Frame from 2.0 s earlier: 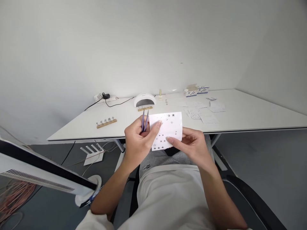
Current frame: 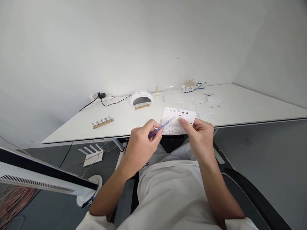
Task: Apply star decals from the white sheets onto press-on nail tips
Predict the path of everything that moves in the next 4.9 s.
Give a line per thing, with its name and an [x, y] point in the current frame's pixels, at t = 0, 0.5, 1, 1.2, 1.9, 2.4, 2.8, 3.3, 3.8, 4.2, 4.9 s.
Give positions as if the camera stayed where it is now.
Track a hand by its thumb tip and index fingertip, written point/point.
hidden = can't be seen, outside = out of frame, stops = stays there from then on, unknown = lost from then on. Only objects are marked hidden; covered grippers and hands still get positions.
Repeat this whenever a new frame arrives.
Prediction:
purple tweezers: [160, 128] [160, 128] [161, 128] [161, 128] [160, 127] [161, 127] [161, 128] [159, 127] [143, 118] [141, 117] [143, 115]
white sheet of five-point star decals: [178, 121] [177, 122] [175, 123] [175, 122] [173, 122] [176, 122] [177, 121] [181, 117] [190, 114] stops
left hand: [162, 131]/[160, 133] [162, 130]/[161, 134] [163, 130]/[161, 134] [163, 130]/[161, 134] [164, 129]/[164, 131] [164, 128]/[164, 132] [165, 128]/[165, 130] [161, 128]/[161, 129] [145, 119]/[146, 120] stops
right hand: [180, 120]/[178, 118] [180, 120]/[178, 120] [181, 119]/[177, 116] [181, 119]/[177, 117] [180, 120]/[179, 122] [180, 120]/[179, 122] [180, 121]/[179, 125] [184, 115]/[185, 123] [191, 109]/[194, 107] [163, 125]/[163, 122] [164, 119]/[165, 119]

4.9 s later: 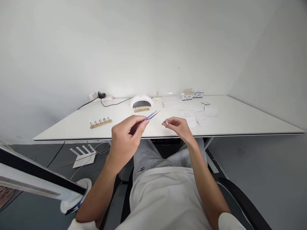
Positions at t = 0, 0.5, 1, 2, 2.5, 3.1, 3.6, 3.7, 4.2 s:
purple tweezers: [146, 119] [162, 132] [161, 132] [161, 132] [161, 132] [161, 130] [140, 114] [137, 119] [124, 122]
left hand: [146, 122]/[148, 124] [161, 134]/[164, 132] [162, 134]/[165, 133] [162, 134]/[165, 134] [161, 134]/[162, 135] [159, 131]/[159, 132] [142, 120]/[142, 116] [142, 121]/[139, 115] [143, 120]/[140, 123]
right hand: [165, 124]/[165, 124] [178, 129]/[176, 129] [178, 130]/[176, 129] [179, 130]/[177, 130] [180, 131]/[176, 130] [180, 130]/[176, 130] [172, 131]/[169, 132] stops

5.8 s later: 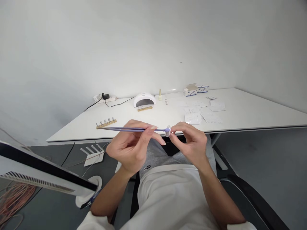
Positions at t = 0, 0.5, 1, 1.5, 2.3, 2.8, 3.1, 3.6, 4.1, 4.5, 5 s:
purple tweezers: [134, 129] [134, 130] [134, 132] [132, 131] [101, 125] [67, 109] [57, 110] [56, 110] [57, 109] [61, 108] [61, 108]
nail tip on small metal stand: [168, 131] [168, 131] [166, 130] [167, 132] [164, 129] [146, 102] hidden hidden hidden [144, 107] [149, 106]
left hand: [153, 125]/[155, 127] [153, 125]/[156, 128] [152, 127]/[155, 132] [152, 128]/[154, 131] [129, 117]/[131, 124] [89, 100]/[90, 108] [81, 101]/[83, 108] [81, 102]/[84, 107] [82, 101]/[84, 108] [85, 101]/[87, 106] [87, 100]/[87, 107]
right hand: [171, 134]/[170, 135] [171, 134]/[169, 134] [170, 133]/[168, 135] [171, 134]/[168, 136] [166, 130]/[165, 128] [146, 101]/[147, 100] unknown

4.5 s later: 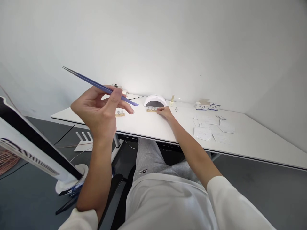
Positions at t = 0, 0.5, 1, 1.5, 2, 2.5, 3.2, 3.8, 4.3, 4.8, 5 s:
purple tweezers: [102, 87] [104, 87] [101, 87] [103, 86] [104, 85] [104, 83] [101, 83] [108, 85] [138, 95] [139, 96] [152, 106]
nail tip on small metal stand: [176, 111] [176, 111] [177, 110] [177, 110] [174, 122] [173, 125] [172, 127] [174, 127] stops
white sheet of sparkle star decals: hidden hidden hidden hidden hidden hidden hidden hidden [218, 122] [222, 113] [223, 108]
left hand: [125, 87]/[124, 93] [131, 86]/[126, 94] [124, 88]/[123, 92] [126, 89]/[126, 93] [129, 88]/[131, 97] [131, 89]/[130, 96] [130, 89]/[127, 90] [134, 92]/[131, 91] [151, 103]/[150, 98] [152, 105]/[150, 101] [159, 110]/[160, 110]
right hand: [159, 107]/[159, 106] [180, 108]/[182, 108] unknown

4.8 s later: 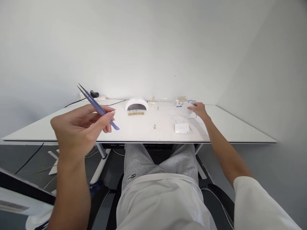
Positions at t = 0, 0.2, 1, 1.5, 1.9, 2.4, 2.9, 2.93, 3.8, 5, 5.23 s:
purple tweezers: [98, 107] [116, 115] [160, 137] [168, 140] stops
white sheet of sparkle star decals: [192, 109] [192, 104] [185, 147] [189, 141] [189, 142] [189, 142] [188, 143] stops
left hand: [115, 114]/[112, 110] [125, 117]/[126, 116] [170, 143]/[166, 147] [168, 145]/[167, 148] [168, 145]/[165, 155] [167, 144]/[165, 150] [168, 145]/[163, 154] [168, 145]/[163, 154] [168, 145]/[163, 155] [169, 144]/[164, 155] [168, 143]/[167, 148]

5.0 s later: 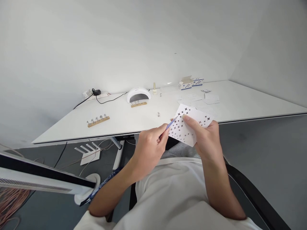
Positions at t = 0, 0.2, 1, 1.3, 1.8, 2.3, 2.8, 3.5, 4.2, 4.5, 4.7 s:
purple tweezers: [168, 126] [167, 125] [151, 126] [150, 127] [150, 127] [150, 127] [149, 128] stops
white sheet of sparkle star decals: [189, 125] [189, 125] [190, 134] stops
left hand: [169, 131]/[165, 142] [167, 130]/[168, 135] [151, 127]/[163, 125] [149, 127]/[162, 126] [150, 127]/[162, 126] [150, 128]/[161, 127] [152, 128]/[161, 129] [152, 128]/[162, 127] [153, 128]/[160, 129] stops
right hand: [186, 116]/[184, 115] [185, 116]/[184, 116] [181, 124]/[184, 126] [181, 125]/[183, 124] [181, 125]/[183, 125] [181, 125]/[184, 128] [181, 125]/[182, 126] [182, 128]/[185, 128] [180, 129]/[184, 129] [181, 127]/[183, 128] [181, 126]/[183, 126]

